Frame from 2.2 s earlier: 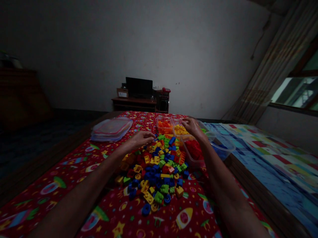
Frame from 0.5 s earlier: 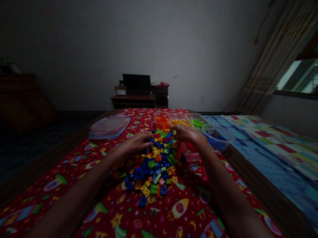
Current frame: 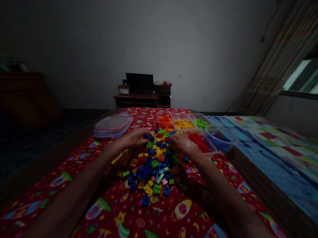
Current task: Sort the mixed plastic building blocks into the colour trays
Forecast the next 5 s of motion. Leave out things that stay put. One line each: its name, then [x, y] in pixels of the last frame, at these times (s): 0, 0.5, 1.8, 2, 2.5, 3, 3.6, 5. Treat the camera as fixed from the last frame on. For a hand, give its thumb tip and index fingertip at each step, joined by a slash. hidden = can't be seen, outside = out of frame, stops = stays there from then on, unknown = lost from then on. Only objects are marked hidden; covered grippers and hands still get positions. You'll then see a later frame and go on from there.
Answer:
small yellow block: hidden hidden [163, 134] [173, 125] hidden hidden hidden hidden
left hand: [149, 141]/[152, 138] [154, 150]/[160, 150] [159, 133]/[157, 139] [153, 128]/[152, 133] [147, 127]/[147, 132] [150, 136]/[153, 132] [153, 145]/[155, 141] [144, 136]/[144, 136]
right hand: [174, 144]/[170, 143] [172, 142]/[162, 137] [164, 137]/[158, 133] [173, 130]/[168, 126] [183, 114]/[183, 110] [173, 133]/[167, 130] [173, 140]/[162, 135] [177, 130]/[175, 130]

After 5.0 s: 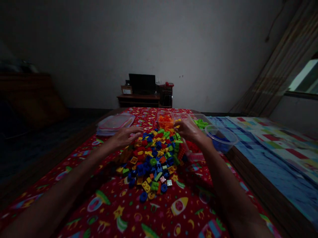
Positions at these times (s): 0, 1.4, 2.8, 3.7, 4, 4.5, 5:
pile of mixed plastic blocks: [153, 161] [160, 160] [154, 161] stops
left hand: [143, 135]/[144, 135] [158, 153]/[158, 141] [157, 133]/[157, 130] [147, 143]/[151, 138] [143, 144]/[150, 138] [145, 146]/[149, 143] [150, 140]/[149, 139]
right hand: [176, 129]/[174, 129] [174, 141]/[165, 134] [167, 133]/[163, 130] [171, 132]/[166, 130] [168, 138]/[165, 137] [178, 138]/[175, 137] [175, 138]/[175, 135]

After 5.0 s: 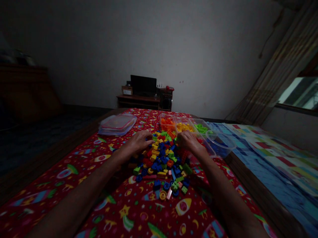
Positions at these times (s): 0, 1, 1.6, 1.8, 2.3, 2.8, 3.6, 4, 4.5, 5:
small green block: [177, 139] [190, 124] hidden hidden hidden hidden hidden hidden hidden hidden
left hand: [154, 141]/[152, 140] [157, 135]/[154, 142] [139, 133]/[138, 135] [142, 136]/[141, 137] [152, 143]/[150, 136] [151, 140]/[152, 136] [155, 147]/[158, 144] [155, 148]/[154, 147] [153, 142]/[155, 139] [153, 143]/[156, 141]
right hand: [178, 140]/[178, 138] [189, 126]/[185, 125] [193, 121]/[190, 120] [172, 133]/[169, 131] [163, 147]/[161, 141] [164, 146]/[157, 142] [160, 145]/[156, 142] [165, 143]/[162, 143] [177, 140]/[170, 139] [174, 144]/[168, 142]

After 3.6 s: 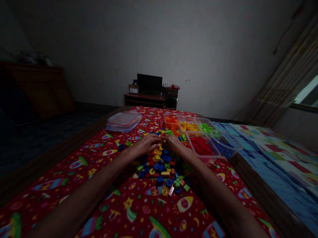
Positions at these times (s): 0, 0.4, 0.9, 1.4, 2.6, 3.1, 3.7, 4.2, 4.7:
small orange block: hidden hidden hidden hidden hidden [164, 140] [175, 127] hidden hidden
left hand: [158, 145]/[162, 141] [158, 146]/[158, 145] [157, 139]/[159, 137] [156, 141]/[160, 138] [164, 139]/[163, 134] [166, 136]/[164, 133] [157, 151]/[161, 146] [152, 151]/[153, 152] [152, 145]/[150, 146]
right hand: [164, 143]/[159, 140] [168, 141]/[166, 140] [180, 138]/[174, 137] [178, 142]/[172, 140] [166, 142]/[162, 136] [164, 145]/[162, 137] [176, 128]/[175, 127] [164, 155]/[162, 153] [161, 150]/[160, 151]

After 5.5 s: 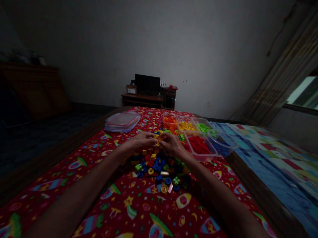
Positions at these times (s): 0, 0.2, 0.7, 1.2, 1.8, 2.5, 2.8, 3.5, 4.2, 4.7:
pile of mixed plastic blocks: [159, 163] [159, 163] [159, 163] [159, 151] [164, 158] [162, 149] [164, 152] [157, 150] [159, 158] [159, 158]
left hand: [159, 141]/[155, 143] [156, 141]/[152, 142] [151, 135]/[152, 132] [124, 146]/[127, 142] [156, 143]/[156, 134] [185, 180]/[186, 175] [172, 150]/[175, 147] [184, 157]/[179, 154] [168, 142]/[167, 145] [151, 131]/[153, 131]
right hand: [160, 142]/[158, 138] [172, 134]/[169, 131] [175, 126]/[174, 125] [136, 184]/[132, 176] [165, 147]/[163, 142] [187, 128]/[182, 128] [186, 131]/[182, 132] [186, 131]/[181, 131] [177, 143]/[170, 142] [179, 126]/[179, 131]

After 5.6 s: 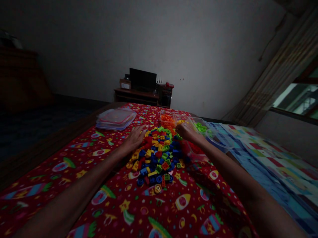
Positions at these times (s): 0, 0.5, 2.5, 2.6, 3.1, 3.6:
right hand: [179, 131]/[179, 134] [172, 131]/[170, 131] [177, 140]/[177, 140] [178, 138]/[176, 138] [176, 125]/[177, 128] unknown

